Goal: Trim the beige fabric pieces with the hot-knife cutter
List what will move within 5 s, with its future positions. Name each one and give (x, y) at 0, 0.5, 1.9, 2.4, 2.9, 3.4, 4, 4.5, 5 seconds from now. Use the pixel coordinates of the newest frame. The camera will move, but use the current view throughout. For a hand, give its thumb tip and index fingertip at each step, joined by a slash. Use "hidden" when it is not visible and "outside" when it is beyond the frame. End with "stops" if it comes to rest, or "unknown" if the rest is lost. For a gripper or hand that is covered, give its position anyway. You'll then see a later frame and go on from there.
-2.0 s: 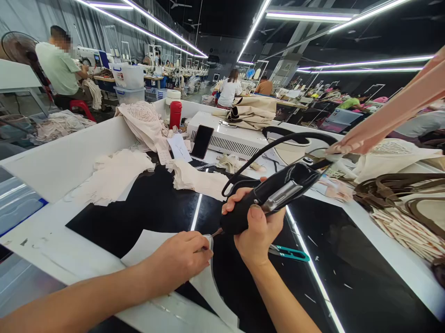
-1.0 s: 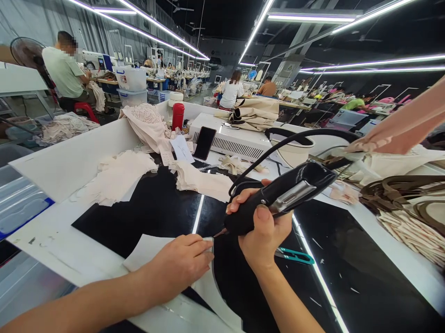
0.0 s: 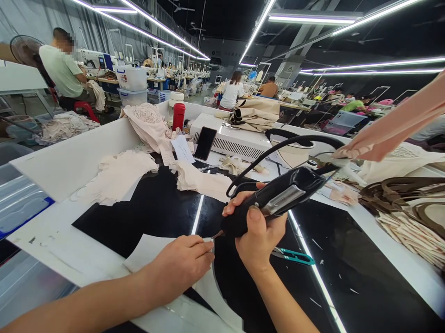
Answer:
black hot-knife cutter: (273, 201) (272, 200) hidden hidden (301, 231) (334, 254) (323, 253) (321, 252) (331, 266)
beige fabric piece with seam: (198, 281) (199, 281) hidden hidden (162, 237) (162, 246) stops

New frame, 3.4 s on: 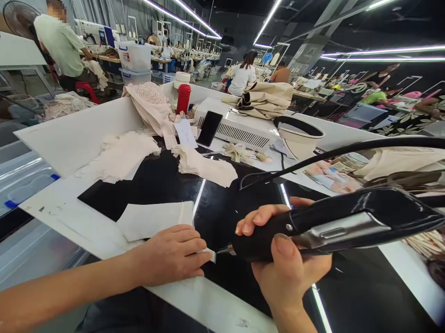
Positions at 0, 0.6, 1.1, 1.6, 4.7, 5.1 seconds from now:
black hot-knife cutter: (330, 227) (319, 226) (318, 226) (326, 237) hidden (350, 268)
left hand: (206, 270)/(209, 256) (203, 266)/(205, 252) (203, 265)/(205, 251) (203, 263)/(207, 250) (200, 264)/(204, 251) (197, 265)/(203, 254)
right hand: (272, 225)/(291, 202) (263, 225)/(284, 202) (264, 220)/(284, 204) (269, 233)/(286, 209) unknown

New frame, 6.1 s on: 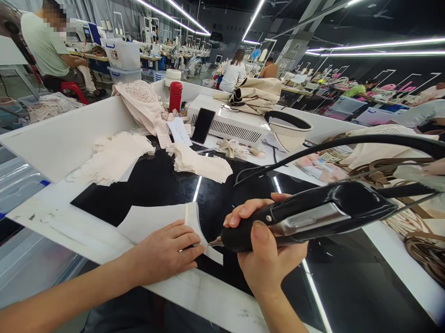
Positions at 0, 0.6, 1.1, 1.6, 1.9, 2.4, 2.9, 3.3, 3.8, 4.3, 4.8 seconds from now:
black hot-knife cutter: (305, 218) (323, 227) (320, 232) (330, 236) (317, 233) (316, 232) (343, 245) (344, 247) (310, 208) (292, 187) (294, 184)
beige fabric piece with seam: (163, 219) (164, 218) (163, 219) (164, 218) (163, 219) (163, 219) (163, 219) (164, 218) (173, 218) (193, 220) (183, 242)
left hand: (196, 261)/(203, 250) (196, 260)/(204, 250) (197, 260)/(205, 249) (197, 260)/(203, 249) (197, 261)/(205, 249) (198, 260)/(205, 249) (197, 259)/(204, 249) (197, 259)/(203, 249) (200, 259)/(205, 245) (191, 237)/(185, 232) (193, 227)/(185, 226)
right hand: (251, 214)/(272, 197) (261, 220)/(285, 205) (261, 231)/(279, 208) (264, 229)/(284, 208) (258, 233)/(277, 208) (256, 229)/(277, 208) (275, 239)/(295, 216) (273, 239)/(296, 218) unknown

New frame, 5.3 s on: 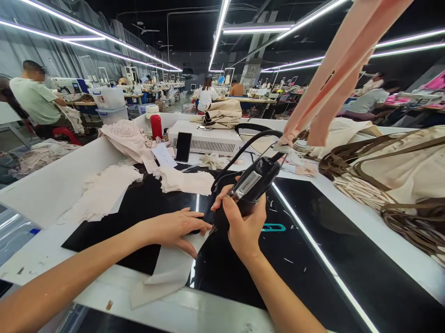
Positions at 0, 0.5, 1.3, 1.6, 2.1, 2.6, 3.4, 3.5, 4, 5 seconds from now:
black hot-knife cutter: (245, 191) (236, 189) (234, 190) (233, 193) (231, 199) (231, 202) (243, 204) (245, 204) (267, 222) (226, 178)
beige fabric piece with seam: (174, 264) (169, 263) (169, 264) (167, 265) (168, 268) (167, 269) (181, 256) (180, 254) (181, 260) (181, 265)
left hand: (196, 259)/(204, 240) (190, 255)/(194, 240) (191, 257)/(193, 241) (189, 257)/(196, 240) (187, 262)/(205, 233) (188, 262)/(205, 232) (175, 245)/(187, 244) (179, 237)/(190, 236) (185, 235)/(192, 236) (185, 238)/(192, 237)
right hand: (221, 193)/(234, 190) (212, 194)/(225, 190) (211, 197)/(223, 192) (206, 202)/(219, 195) (204, 207)/(214, 201) (203, 210)/(215, 201) (215, 208)/(228, 193) (215, 210)/(228, 195) (233, 228)/(242, 206) (201, 184)/(217, 173)

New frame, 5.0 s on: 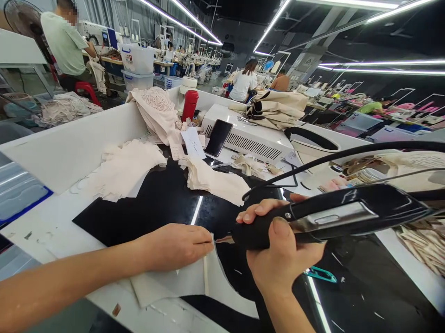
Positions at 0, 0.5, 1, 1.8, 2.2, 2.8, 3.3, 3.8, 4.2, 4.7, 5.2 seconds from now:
black hot-knife cutter: (323, 217) (316, 219) (333, 231) (345, 238) (328, 237) (316, 236) (329, 245) (314, 236) (333, 251) (399, 299) (389, 307)
beige fabric piece with seam: (195, 277) (194, 278) (193, 278) (193, 276) (191, 281) (191, 282) (191, 281) (191, 282) (191, 282) (197, 270) (186, 254)
left hand: (204, 248)/(211, 248) (204, 248)/(210, 248) (204, 247)/(210, 249) (207, 250)/(209, 253) (206, 260)/(204, 265) (202, 260)/(210, 265) (199, 262)/(207, 267) (200, 261)/(208, 266) (200, 262)/(208, 268) (216, 280)/(220, 276) (213, 287)/(217, 289)
right hand: (270, 210)/(293, 198) (264, 212)/(290, 201) (276, 224)/(301, 210) (286, 231)/(312, 217) (282, 235)/(308, 221) (273, 236)/(301, 223) (283, 245)/(310, 229) (274, 234)/(302, 223) (283, 249)/(312, 235) (348, 302)/(372, 273) (333, 306)/(364, 282)

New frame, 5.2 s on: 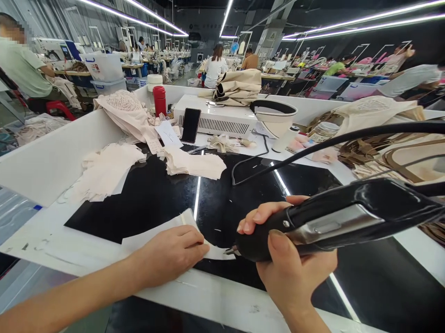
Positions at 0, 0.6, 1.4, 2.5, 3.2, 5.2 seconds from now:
black hot-knife cutter: (327, 220) (305, 209) (282, 196) (328, 174) stops
beige fabric piece with seam: (177, 231) (178, 233) (175, 233) (196, 204) (200, 167) (198, 165)
left hand: (203, 251)/(208, 252) (201, 254)/(211, 256) (201, 254)/(210, 254) (200, 172)/(202, 174) (184, 157)/(182, 155) (136, 163)/(133, 169)
right hand: (266, 221)/(288, 199) (250, 213)/(269, 194) (237, 201)/(258, 185) unknown

